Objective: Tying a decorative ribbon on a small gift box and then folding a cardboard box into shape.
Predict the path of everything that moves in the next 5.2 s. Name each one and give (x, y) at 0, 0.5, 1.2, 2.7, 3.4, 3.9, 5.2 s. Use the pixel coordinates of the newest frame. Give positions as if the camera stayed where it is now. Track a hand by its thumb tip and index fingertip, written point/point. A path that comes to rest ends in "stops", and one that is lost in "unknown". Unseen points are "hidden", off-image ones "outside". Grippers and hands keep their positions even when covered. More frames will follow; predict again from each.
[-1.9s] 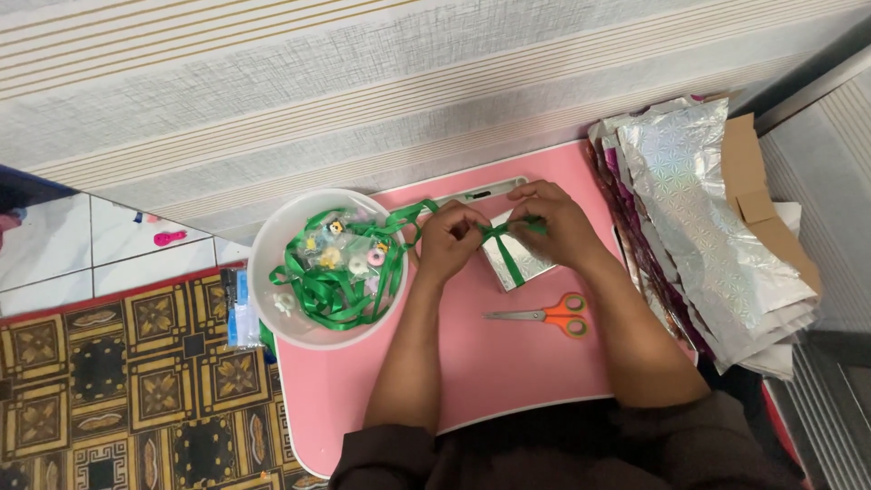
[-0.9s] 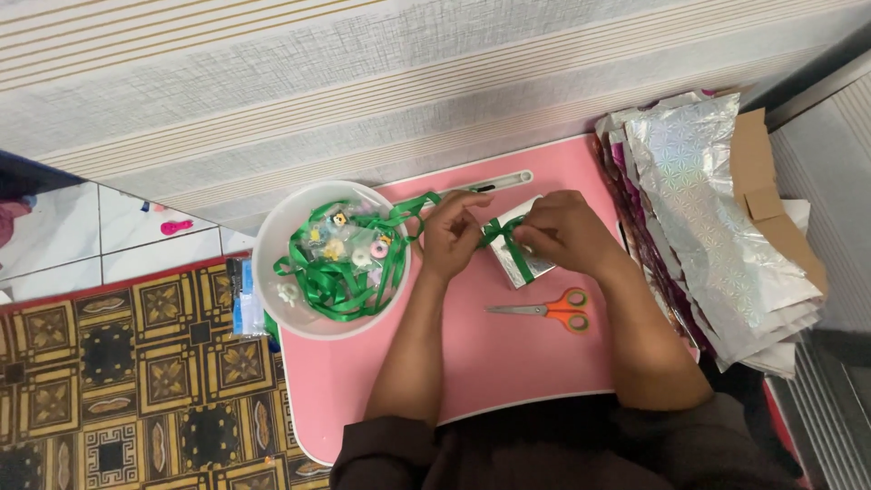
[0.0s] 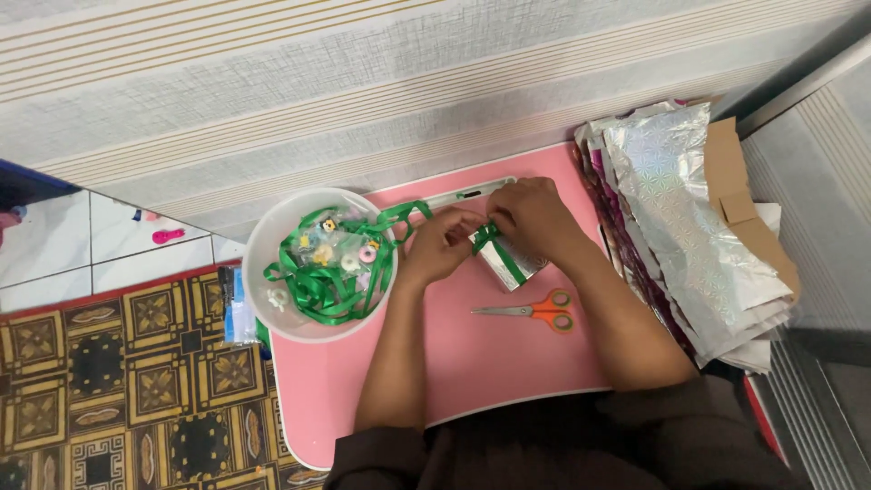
small silver gift box with green ribbon: (510, 250) (515, 251) (527, 234) (522, 240) (529, 252) (511, 178) (487, 153)
left hand: (471, 245)/(481, 223) (492, 222)/(487, 213) (492, 225)/(491, 217) (461, 195)/(481, 202) (489, 229)/(472, 256) (485, 208)/(472, 193) (462, 203)/(454, 173)
right hand: (493, 217)/(500, 217) (485, 212)/(490, 211) (502, 244)/(487, 244) (533, 233)/(538, 238) (534, 234)/(541, 212) (525, 192)/(551, 158) (510, 195)/(530, 157)

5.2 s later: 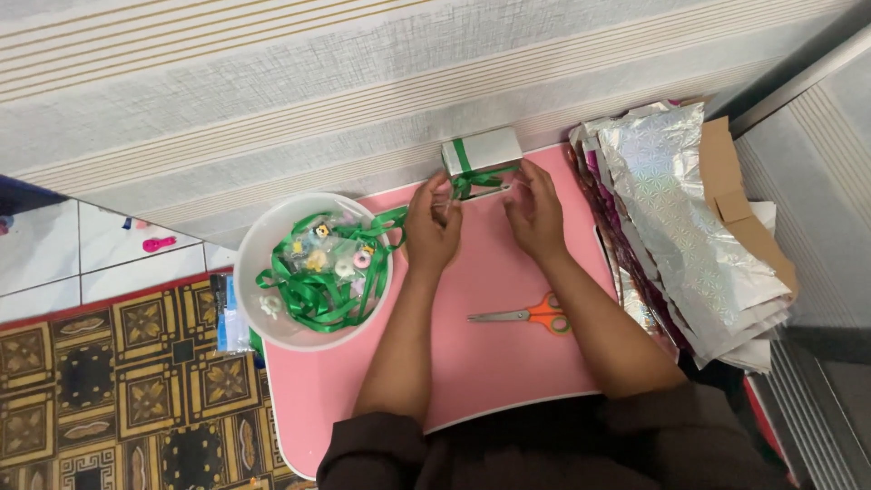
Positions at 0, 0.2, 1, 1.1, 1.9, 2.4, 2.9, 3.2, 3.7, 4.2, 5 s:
left hand: (455, 206)/(447, 176) (449, 198)/(441, 173) (467, 184)/(479, 168) (476, 180)/(479, 173) (475, 184)/(473, 179) (472, 180)/(473, 181) (473, 181)/(472, 181) (467, 193)/(469, 164) (462, 193)/(458, 187) (461, 196)/(459, 192) (453, 190)/(460, 198)
right hand: (503, 197)/(522, 160) (499, 197)/(514, 166) (490, 183)/(491, 171) (492, 185)/(490, 165) (496, 179)/(492, 179) (498, 186)/(490, 186) (480, 193)/(487, 171) (501, 186)/(490, 158) (493, 182)/(482, 173) (472, 189)/(474, 187) (471, 187)/(472, 188)

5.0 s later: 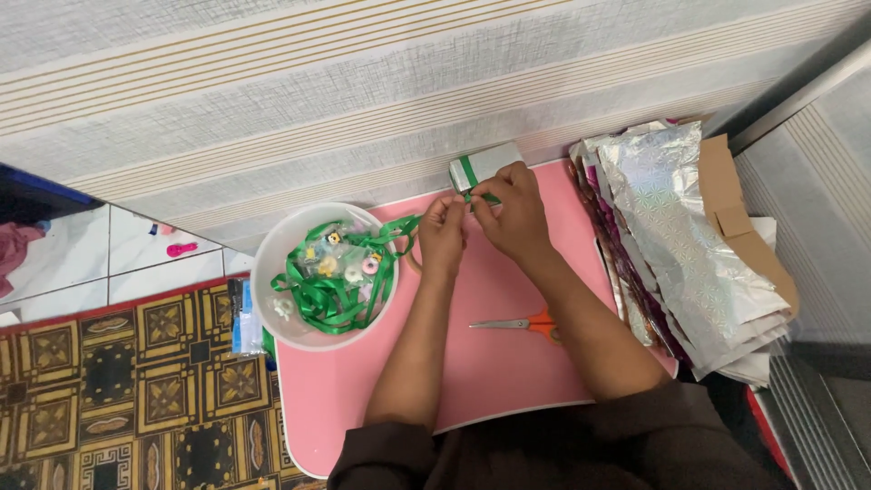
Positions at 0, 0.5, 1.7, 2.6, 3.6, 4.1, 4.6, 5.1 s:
stack of shiny foil wrapping sheets: (671, 245) (671, 245) (671, 245) (671, 245) (671, 262) (660, 260) (667, 250) (667, 264)
left hand: (458, 200)/(465, 208) (477, 205)/(463, 197) (462, 213)/(454, 193) (460, 231)/(456, 223) (480, 335)/(472, 298) (472, 329)/(468, 301) (504, 327)/(508, 306) (623, 249)/(569, 221)
right hand: (476, 198)/(477, 199) (516, 189)/(518, 189) (502, 192)/(528, 159) (529, 189)/(518, 204) (624, 286)/(630, 268) (706, 229)/(707, 223) (668, 207)/(685, 213) (651, 222)/(664, 217)

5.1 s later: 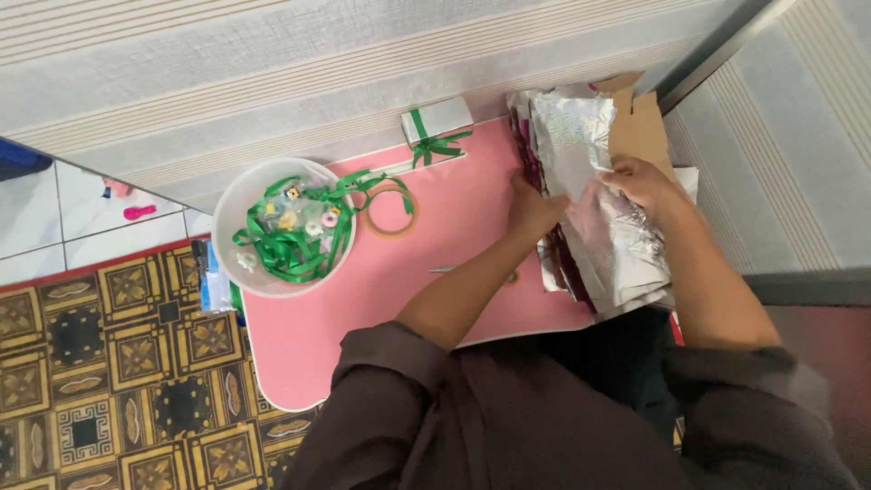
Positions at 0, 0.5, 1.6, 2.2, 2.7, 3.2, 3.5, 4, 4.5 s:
stack of shiny foil wrapping sheets: (591, 197) (556, 199) stops
orange-handled scissors: (490, 269) hidden (456, 269) (397, 264) (288, 242) (275, 248) stops
roll of clear tape: (391, 211) (391, 211) (391, 211) (391, 211) (391, 211) (411, 252) (294, 240) (262, 225) (245, 245)
flat brown cardboard box blank: (642, 147) (642, 147) (658, 192) (639, 186) (683, 144) (558, 222) (436, 297) (395, 272) (412, 264)
left hand: (568, 198)/(521, 175) (520, 191)/(467, 162) (428, 285)/(436, 268) (379, 287)/(391, 268) (330, 262)/(328, 240) (413, 283)/(422, 263) (310, 277)/(321, 251) (288, 246)/(294, 227) (434, 275)/(422, 234)
right hand: (598, 176)/(612, 172) (576, 181)/(586, 166) (665, 210)/(699, 195) (681, 194)/(698, 188) (757, 169)/(755, 171) unknown

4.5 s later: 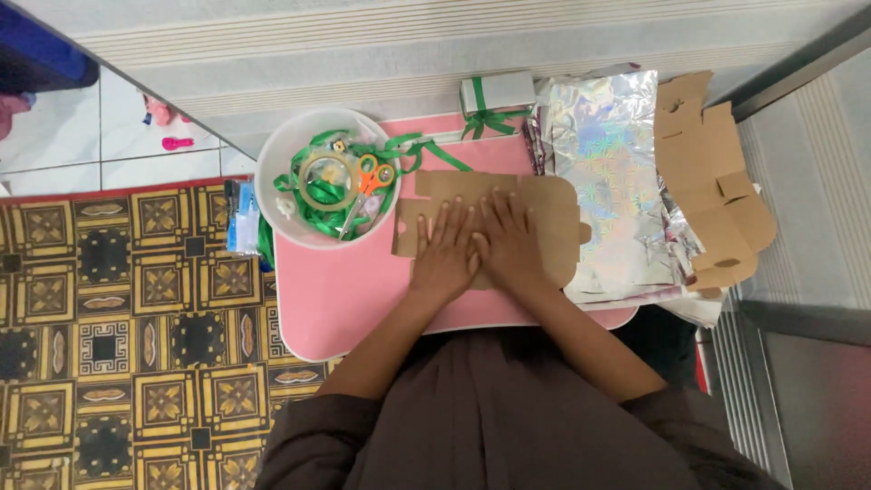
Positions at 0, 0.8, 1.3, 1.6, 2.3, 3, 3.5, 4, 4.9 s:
left hand: (476, 253)/(470, 210) (478, 265)/(471, 220) (480, 281)/(462, 218) (481, 278)/(463, 220) (482, 276)/(474, 222) (459, 285)/(469, 231) (462, 261)/(452, 206) (456, 255)/(461, 222) (424, 253)/(456, 232)
right hand: (476, 233)/(483, 201) (487, 238)/(486, 211) (482, 276)/(482, 215) (473, 267)/(480, 216) (481, 261)/(483, 220) (498, 284)/(488, 225) (491, 252)/(487, 225) (491, 253)/(488, 223) (516, 252)/(491, 223)

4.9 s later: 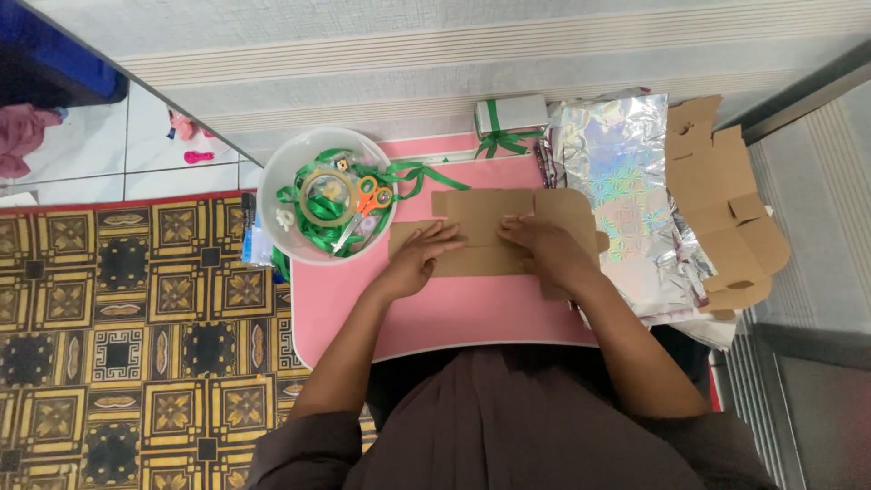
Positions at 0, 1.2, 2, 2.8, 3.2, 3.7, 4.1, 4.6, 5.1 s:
left hand: (433, 262)/(465, 242) (446, 241)/(444, 206) (449, 238)/(444, 203) (472, 252)/(470, 226) (469, 247)/(471, 214) (468, 248)/(446, 203) (454, 240)/(434, 209) (448, 237)/(446, 212) (447, 238)/(445, 212)
right hand: (525, 264)/(500, 234) (525, 259)/(498, 197) (527, 251)/(502, 205) (507, 262)/(482, 245) (489, 267)/(472, 232) (503, 259)/(513, 222) (507, 261)/(528, 219) (525, 265)/(536, 208) (526, 266)/(526, 223)

